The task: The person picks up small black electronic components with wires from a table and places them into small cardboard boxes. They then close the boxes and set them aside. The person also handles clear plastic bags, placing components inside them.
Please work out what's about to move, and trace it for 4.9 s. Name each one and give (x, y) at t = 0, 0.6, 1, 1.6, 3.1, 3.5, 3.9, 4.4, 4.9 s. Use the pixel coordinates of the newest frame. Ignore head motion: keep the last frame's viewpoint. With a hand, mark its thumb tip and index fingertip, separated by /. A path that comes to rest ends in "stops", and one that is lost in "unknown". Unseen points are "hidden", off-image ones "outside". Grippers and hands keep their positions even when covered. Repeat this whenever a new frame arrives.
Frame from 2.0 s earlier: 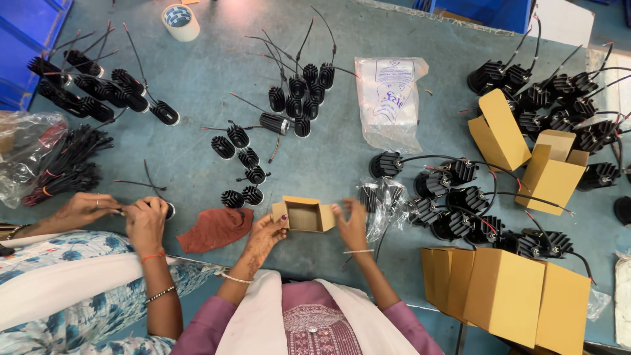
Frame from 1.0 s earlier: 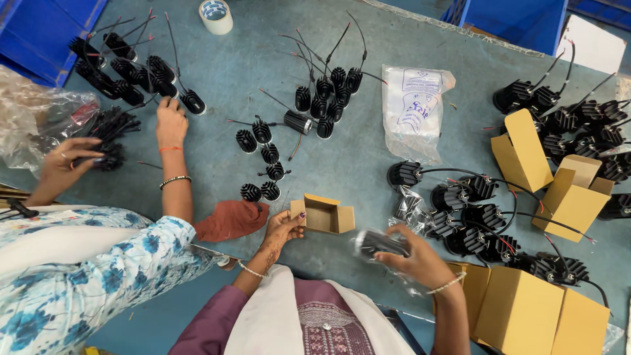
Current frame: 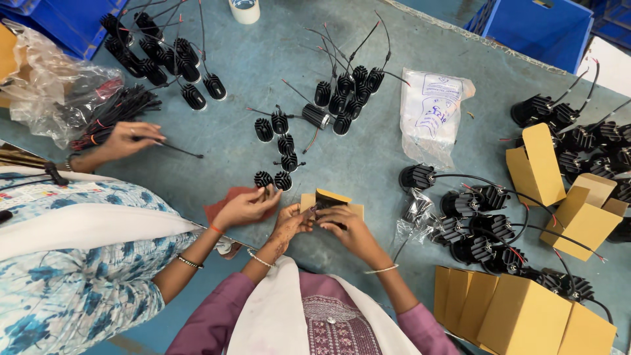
small cardboard box: (332, 207) (334, 205) (335, 188) (340, 188) (333, 196) (337, 198) (338, 202) (338, 212) (577, 337)
left hand: (313, 208)/(314, 210) (323, 205)/(322, 207) (322, 194)/(318, 195) (329, 203)/(332, 181) (325, 205)/(320, 195) (324, 212)/(326, 201) (322, 225)/(329, 210) (287, 191)/(294, 184) (321, 163)/(328, 161)
right hand: (322, 227)/(319, 218) (336, 216)/(334, 209) (322, 199)/(329, 191) (340, 196)/(336, 192) (337, 211)/(330, 192) (343, 214)/(334, 197) (347, 208)/(346, 188) (330, 227)/(342, 202) outside

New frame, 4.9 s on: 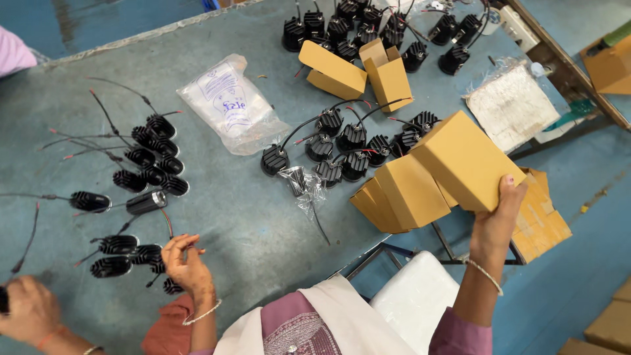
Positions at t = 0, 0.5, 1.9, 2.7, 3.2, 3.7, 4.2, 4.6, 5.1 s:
small cardboard box: (468, 163) (446, 170) stops
small cardboard box: (334, 72) (334, 72) (235, 235) (242, 243) (242, 240) (240, 239) (241, 239) (243, 235) (253, 232)
black component in clear bag: (301, 183) (301, 183) (301, 183) (293, 180) (297, 207) (229, 253) (226, 256) (238, 251) (245, 244)
left hand: (193, 244)/(196, 237) (186, 251)/(189, 246) (216, 238)/(198, 219) (213, 265)/(215, 243) (213, 261)/(215, 240) (213, 260)/(217, 240) (216, 260)/(218, 239) (216, 257)/(209, 242) (237, 257)/(228, 256)
right hand: (507, 183)/(498, 178) (420, 149)/(441, 139) (233, 216)/(225, 211) (280, 196)/(298, 163) (303, 216)/(298, 198) (244, 248)/(225, 238) (244, 263)/(230, 264) (247, 245)/(248, 240) (242, 251)/(240, 246)

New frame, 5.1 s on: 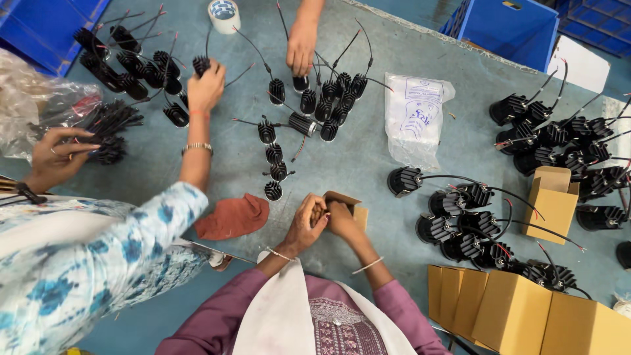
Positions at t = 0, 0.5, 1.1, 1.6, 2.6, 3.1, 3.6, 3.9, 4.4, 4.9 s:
small cardboard box: (342, 211) (343, 206) (342, 208) (340, 211) (339, 214) (332, 215) (477, 286) (536, 332) stops
left hand: (326, 216)/(322, 209) (338, 216)/(341, 198) (339, 219)/(349, 204) (333, 223)/(336, 214) (325, 230)/(327, 224) (295, 221)/(305, 219) (283, 194)/(294, 194) (318, 193)/(327, 197) (303, 223)/(308, 222) (147, 168)/(153, 167)
right hand: (323, 214)/(324, 211) (356, 213)/(355, 206) (348, 210)/(357, 195) (343, 224)/(346, 207) (345, 230)/(341, 209) (327, 231)/(338, 201) (509, 331)/(516, 319) outside (389, 184)/(394, 170) (404, 122)/(404, 121)

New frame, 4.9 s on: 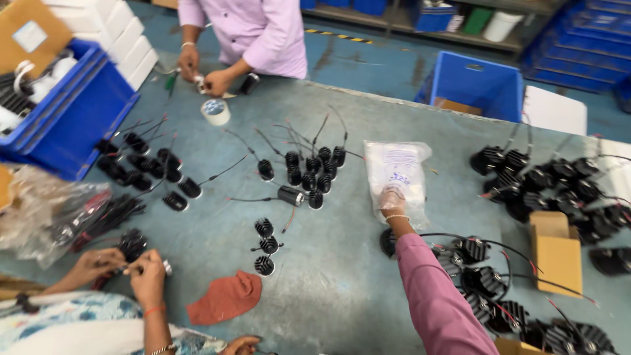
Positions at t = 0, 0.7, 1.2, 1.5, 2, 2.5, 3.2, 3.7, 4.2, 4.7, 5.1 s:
small clear plastic bag: hidden hidden hidden (389, 236) (359, 306) (362, 317) (353, 294) (296, 297) (273, 291) (304, 306) (306, 291)
left hand: (137, 260)/(144, 258) (183, 251)/(183, 240) (252, 346)/(257, 336) (252, 345)/(258, 334) (306, 307)/(303, 272) (313, 315)/(328, 308) (314, 286)/(312, 309) (296, 302)/(294, 312) (280, 294)/(284, 301) (303, 305)/(306, 307) (317, 307)/(312, 321)
right hand: (384, 188)/(385, 186) (379, 201)/(383, 203) (380, 204)/(375, 200) (385, 217)/(385, 219) (369, 303)/(366, 293) (391, 294)/(385, 287) (402, 302)/(397, 295) (318, 318)/(314, 313) (308, 299)/(304, 300) (321, 303)/(315, 305) (317, 303)/(314, 307)

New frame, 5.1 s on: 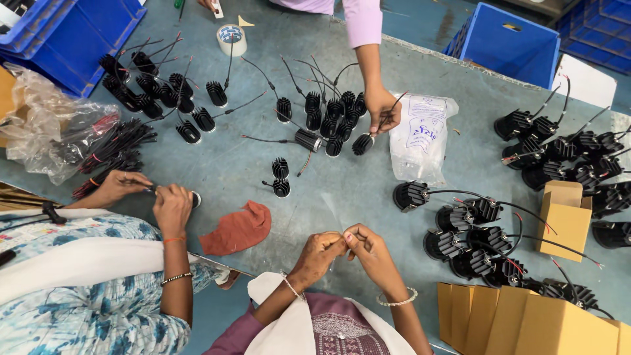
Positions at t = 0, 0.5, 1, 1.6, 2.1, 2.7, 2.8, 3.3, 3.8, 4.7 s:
small clear plastic bag: (335, 225) (323, 233) (320, 223) (319, 241) (324, 236) (316, 241) (319, 241) (327, 231) (318, 229) (323, 177)
left hand: (345, 240)/(338, 253) (327, 231)/(326, 232) (338, 236)/(333, 254) (322, 237)/(321, 246) (318, 233)/(318, 231) (318, 231)/(316, 245) (322, 235)/(317, 244) (329, 248)/(316, 245) (326, 232)/(317, 231) (298, 179)/(285, 185)
right hand: (347, 236)/(342, 240) (339, 238)/(333, 242) (347, 234)/(338, 235) (336, 236)/(327, 238) (326, 249)/(327, 232) (326, 244)/(323, 243) (331, 237)/(325, 242) (330, 238)/(330, 243) (327, 225)/(325, 230) (347, 179)/(348, 170)

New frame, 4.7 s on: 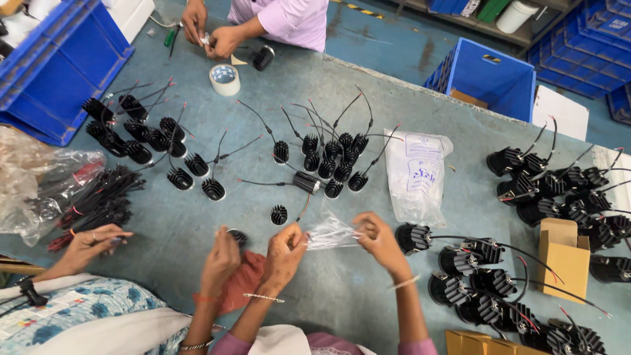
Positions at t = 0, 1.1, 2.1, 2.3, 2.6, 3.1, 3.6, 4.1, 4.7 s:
small cardboard box: (564, 262) (564, 262) (564, 262) (564, 262) (564, 262) (564, 262) (571, 265) outside (356, 287)
black finned component with wire: (333, 187) (368, 293) (363, 319) (382, 332) (376, 332) (356, 299) (343, 298) (328, 298) (309, 296)
small clear plastic bag: (330, 234) (346, 271) (375, 315) (407, 320) (403, 330) (375, 287) (324, 287) (325, 289) (300, 300)
left hand: (305, 237)/(291, 244) (352, 278)/(354, 270) (369, 289)/(374, 289) (369, 315)/(377, 292) outside/(397, 326) (376, 302)/(375, 289) (330, 271)/(330, 272) (318, 278)/(319, 266) (290, 279)/(297, 288)
right hand: (356, 235)/(355, 223) (369, 312)/(376, 285) (384, 337)/(382, 326) (402, 343)/(397, 334) outside/(402, 346) outside (565, 270)/(574, 233) (625, 293)/outside (361, 315)/(367, 309)

